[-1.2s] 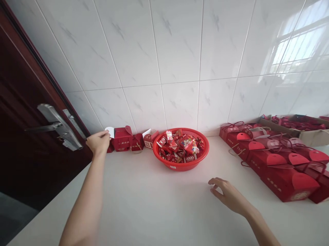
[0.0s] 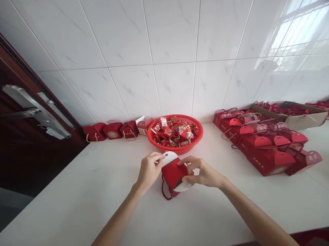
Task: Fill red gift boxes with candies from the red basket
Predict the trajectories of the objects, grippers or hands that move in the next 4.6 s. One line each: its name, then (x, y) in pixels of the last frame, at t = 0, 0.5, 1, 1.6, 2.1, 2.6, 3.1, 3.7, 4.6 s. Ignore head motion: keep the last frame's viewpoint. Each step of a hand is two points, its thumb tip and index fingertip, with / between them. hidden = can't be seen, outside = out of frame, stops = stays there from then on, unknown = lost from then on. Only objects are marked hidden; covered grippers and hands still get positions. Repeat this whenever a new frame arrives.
red gift box with dark red cord handles: (175, 176) (178, 173) (181, 170) (179, 171) stops
left hand: (160, 158)/(167, 158) (172, 159)/(175, 162) (174, 158)/(176, 160) (169, 170)/(170, 160) (168, 174)/(167, 161) (170, 168)/(168, 153) (162, 145)/(163, 143) (175, 138)/(174, 126) (172, 124)/(174, 127)
right hand: (181, 180)/(191, 183) (185, 177)/(182, 180) (186, 172)/(184, 150) (187, 174)/(188, 152) (188, 173)/(184, 152) (186, 158)/(185, 150) (180, 137)/(179, 137) (181, 137)/(179, 135) (183, 127)/(188, 130)

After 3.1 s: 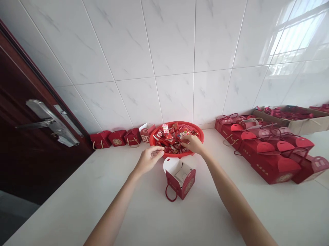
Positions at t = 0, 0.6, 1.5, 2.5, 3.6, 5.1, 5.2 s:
left hand: (164, 151)/(165, 150) (177, 145)/(176, 133) (173, 131)/(176, 134) (171, 147)/(171, 142) (174, 140)/(174, 133) (177, 146)/(177, 143) (176, 142)/(175, 138)
right hand: (182, 143)/(180, 143) (183, 144)/(181, 141) (184, 134)/(189, 137) (182, 135)/(181, 133) (181, 132)/(183, 134) (186, 130)/(185, 131) (186, 130)/(185, 131)

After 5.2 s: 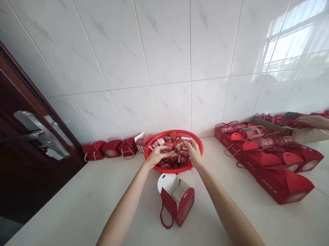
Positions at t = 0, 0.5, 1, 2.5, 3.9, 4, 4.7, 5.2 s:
handful of wrapped candies: (186, 143) (181, 144) (180, 145) (183, 144) (182, 144) (182, 145) (181, 160) (179, 169)
red and gold candy packet: hidden hidden hidden (173, 148) (170, 145) (169, 147) (175, 179) (175, 201)
left hand: (173, 154)/(173, 149) (177, 148)/(174, 144) (179, 150)/(178, 145) (170, 144)/(171, 145) (175, 147)/(172, 141) (174, 148)/(171, 141) (175, 181)/(179, 171) (165, 201)/(171, 184)
right hand: (184, 141)/(183, 142) (179, 143)/(179, 141) (177, 146)/(178, 142) (180, 144)/(181, 140) (178, 145)/(179, 142) (178, 146)/(179, 143) (177, 171)/(177, 164) (174, 180)/(176, 172)

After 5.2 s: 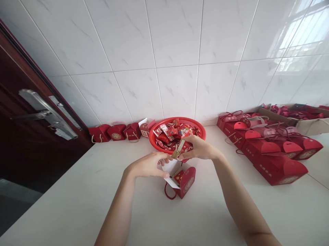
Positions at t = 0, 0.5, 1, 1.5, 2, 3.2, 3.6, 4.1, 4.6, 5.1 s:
red gift box with dark red cord handles: (181, 178) (181, 179) (181, 179) (181, 179) (180, 180) (182, 182) (183, 182) (184, 185) stops
handful of wrapped candies: (182, 150) (178, 148) (176, 169) (177, 177) (176, 177) (176, 177) hidden hidden hidden hidden
left hand: (169, 177)/(174, 163) (168, 179)/(175, 156) (168, 180)/(175, 154) (168, 179)/(176, 154) (167, 179)/(175, 155) (167, 190)/(178, 162) (176, 177)/(182, 163) (186, 175)/(181, 174) (182, 182)/(184, 173) (183, 182)/(187, 171)
right hand: (178, 160)/(179, 153) (174, 144)/(179, 147) (174, 162)/(175, 160) (179, 171)/(179, 176) (183, 171)/(181, 170) (196, 193)/(192, 169) (194, 196)/(188, 175) (200, 176)/(195, 167) (197, 167)/(192, 163) (209, 162)/(208, 156)

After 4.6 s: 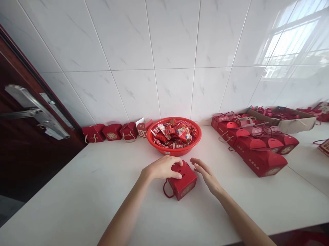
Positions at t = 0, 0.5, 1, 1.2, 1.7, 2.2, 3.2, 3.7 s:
red gift box with dark red cord handles: (182, 180) (183, 180) (186, 180) (186, 179) (187, 178) (188, 172) (191, 171) (191, 169)
left hand: (181, 177)/(182, 169) (181, 177)/(184, 167) (182, 177)/(187, 169) (177, 179)/(186, 164) (184, 158)/(190, 145) (185, 156)/(191, 139) (190, 170)/(188, 163) (192, 166)/(189, 153)
right hand: (194, 163)/(189, 160) (205, 157)/(204, 152) (182, 169)/(181, 163) (183, 167)/(181, 162) (185, 159)/(183, 155) (187, 156)/(184, 145) (188, 156)/(185, 149) (196, 153)/(188, 148)

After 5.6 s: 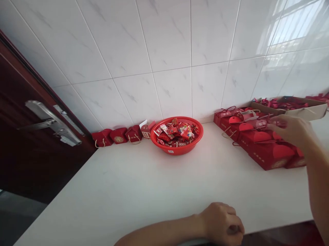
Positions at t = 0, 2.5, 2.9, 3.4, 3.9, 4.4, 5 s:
red gift box with cream rope handles: (102, 138) (130, 146) (180, 170) (182, 171) (178, 173) (174, 175) (174, 173)
left hand: (240, 238)/(241, 234) (130, 132)/(132, 133) (181, 176)/(180, 185) (184, 170)/(189, 175) (179, 179)/(176, 181) (177, 176)/(177, 153) (166, 134)/(167, 132)

